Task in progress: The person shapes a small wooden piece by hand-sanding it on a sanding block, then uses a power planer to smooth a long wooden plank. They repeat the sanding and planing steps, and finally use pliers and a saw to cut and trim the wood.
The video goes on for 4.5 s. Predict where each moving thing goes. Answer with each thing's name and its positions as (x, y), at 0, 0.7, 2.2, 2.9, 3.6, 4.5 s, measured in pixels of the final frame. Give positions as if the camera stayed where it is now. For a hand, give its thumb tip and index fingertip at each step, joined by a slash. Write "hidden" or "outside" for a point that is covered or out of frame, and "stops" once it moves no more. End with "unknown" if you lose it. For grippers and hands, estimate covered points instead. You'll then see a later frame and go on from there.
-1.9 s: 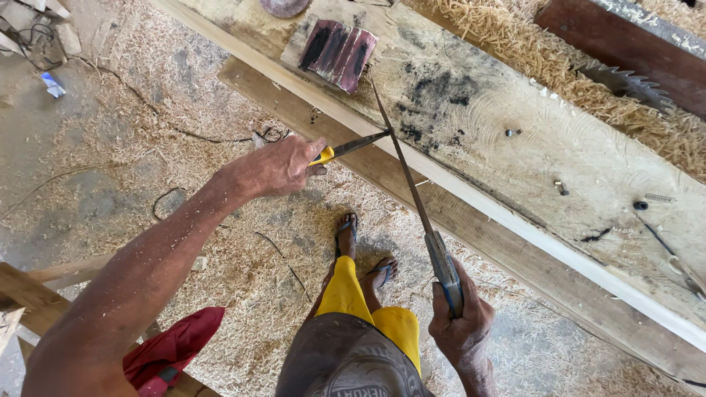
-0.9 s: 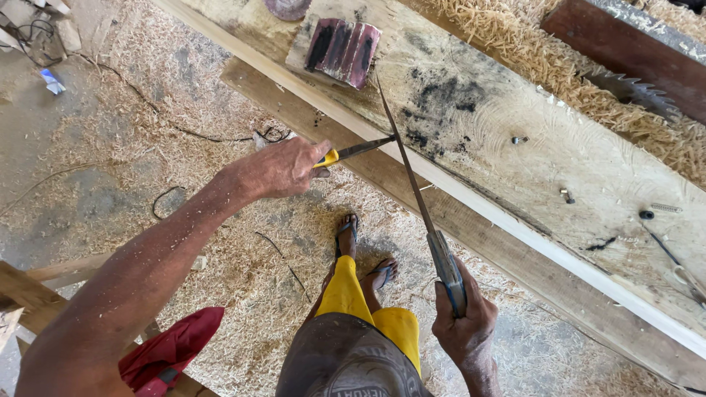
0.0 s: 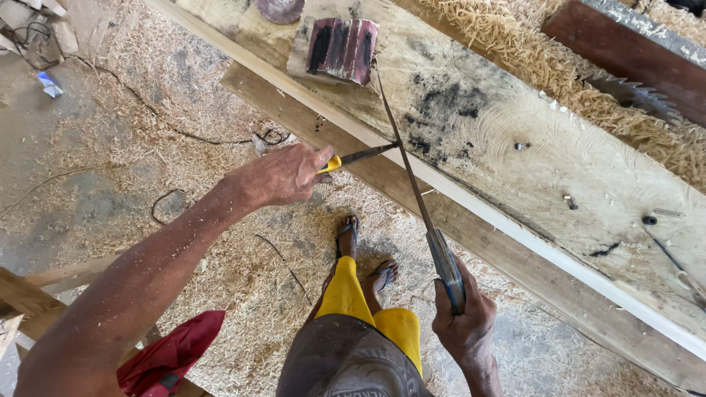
hand saw with blue handle: (428, 226) (424, 216) (425, 208) (426, 213) (490, 192) (493, 149)
yellow-handled long-nose pliers: (335, 162) (335, 164) (341, 166) (343, 176) (341, 178) (340, 172)
small black block: (396, 144) (396, 147) (404, 152) (406, 162) (405, 163) (404, 156)
left hand: (315, 178)/(321, 162) (310, 176)/(323, 158) (313, 182)/(329, 161) (313, 188)/(329, 169) (317, 189)/(327, 177) (310, 173)/(326, 165)
right hand: (441, 279)/(456, 252) (436, 271)/(452, 245) (436, 264)/(450, 239) (434, 264)/(449, 239) (483, 251)/(509, 227) (408, 154)/(402, 143)

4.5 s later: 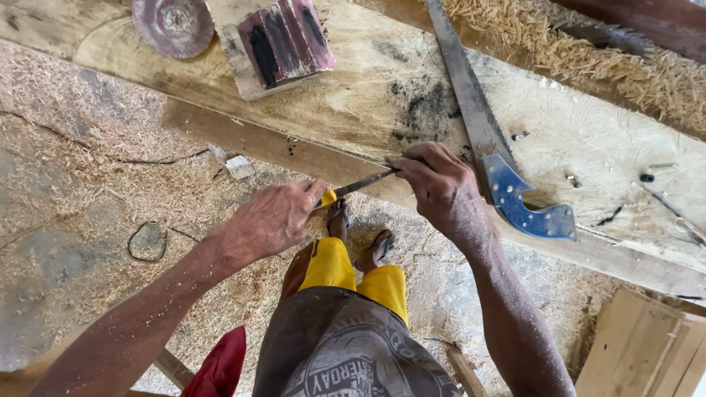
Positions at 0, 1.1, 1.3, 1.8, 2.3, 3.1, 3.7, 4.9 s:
hand saw with blue handle: (487, 138) (487, 138) (487, 138) (488, 144) (467, 185) (420, 212) (419, 212) (485, 128)
yellow-handled long-nose pliers: (331, 195) (330, 193) (329, 193) (329, 192) (328, 192) (332, 198) (333, 197) (340, 173)
small black block: (397, 169) (399, 171) (396, 170) (394, 168) (392, 166) (398, 171) (398, 170) (402, 149)
left hand: (300, 205)/(314, 191) (299, 200)/(316, 184) (298, 207)/(317, 187) (301, 204)/(315, 184) (310, 201)/(314, 191) (300, 210)/(319, 182) (304, 203)/(315, 192) (328, 177)/(323, 180)
right hand: (404, 169)/(395, 160) (416, 176)/(403, 166) (405, 174)/(400, 163) (483, 227)/(523, 190) (481, 244)/(494, 220) (436, 268)/(453, 242) (433, 269)/(452, 243) (470, 195)/(485, 169)

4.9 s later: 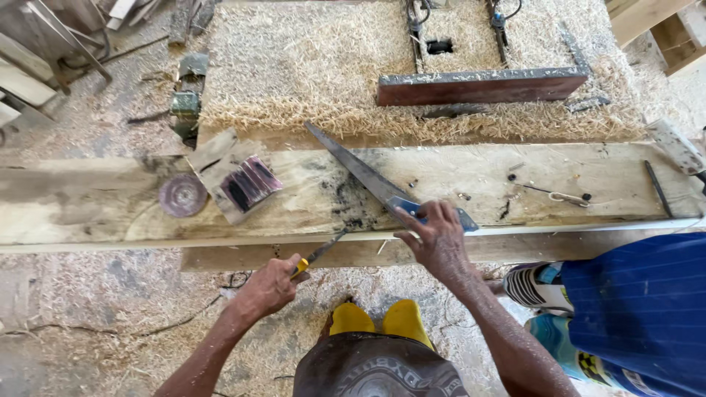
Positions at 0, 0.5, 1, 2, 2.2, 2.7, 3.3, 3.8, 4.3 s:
hand saw with blue handle: (388, 194) (420, 210) stops
yellow-handled long-nose pliers: (304, 264) (298, 268) (301, 270) (327, 246) (337, 238) (346, 234) (347, 230) (351, 216) (351, 216)
small black block: (344, 232) (342, 234) (347, 238) (415, 252) (418, 252) (419, 261) (418, 273) (415, 276) (443, 280)
left hand: (299, 273)/(298, 279) (289, 277)/(296, 276) (291, 284)/(297, 276) (328, 262)/(326, 250) (338, 255)/(335, 245) (346, 250)/(334, 235) (341, 242)/(330, 227) (410, 282)/(416, 275) (436, 282)/(444, 277)
right hand: (398, 237)/(395, 216) (351, 240)/(340, 231) (354, 241)/(349, 235) (416, 260)/(420, 248) (418, 262)/(423, 250) (420, 268)/(422, 261) (417, 273)/(415, 273) (425, 278)/(420, 278) (446, 288)/(443, 286)

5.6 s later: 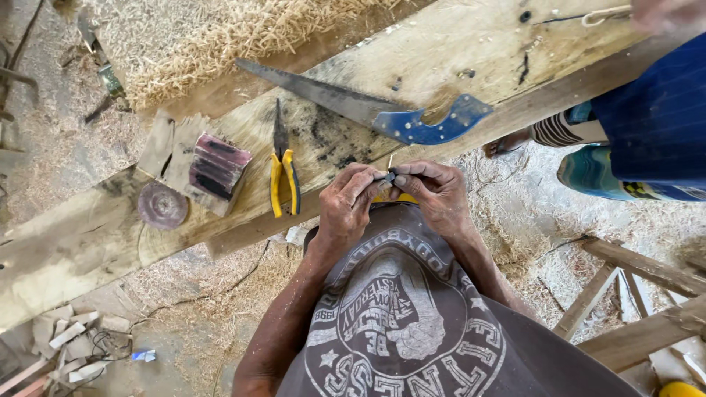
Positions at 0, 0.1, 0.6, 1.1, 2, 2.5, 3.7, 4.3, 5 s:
small black block: (389, 176) (388, 177) (380, 181) (382, 178) (414, 153) (458, 136) (456, 123) (455, 123) (452, 128)
small dark carbon brush piece: (395, 85) (395, 85) (395, 85) (395, 85) (395, 85) hidden (451, 119) (450, 120) (446, 124)
left hand: (379, 184)/(381, 172) (379, 185)/(378, 174) (375, 184)/(372, 175) (378, 185)/(376, 176) (369, 180)/(371, 171) (393, 93)/(388, 77) (442, 117)/(441, 110) (441, 120)/(440, 110) (435, 123)/(434, 115)
right hand: (400, 180)/(395, 172) (400, 182)/(396, 172) (387, 186)/(383, 178) (389, 184)/(387, 178) (420, 158)/(418, 153) (466, 135)/(468, 128) (461, 131)/(462, 118) (458, 133)/(461, 118) (457, 136)/(456, 124)

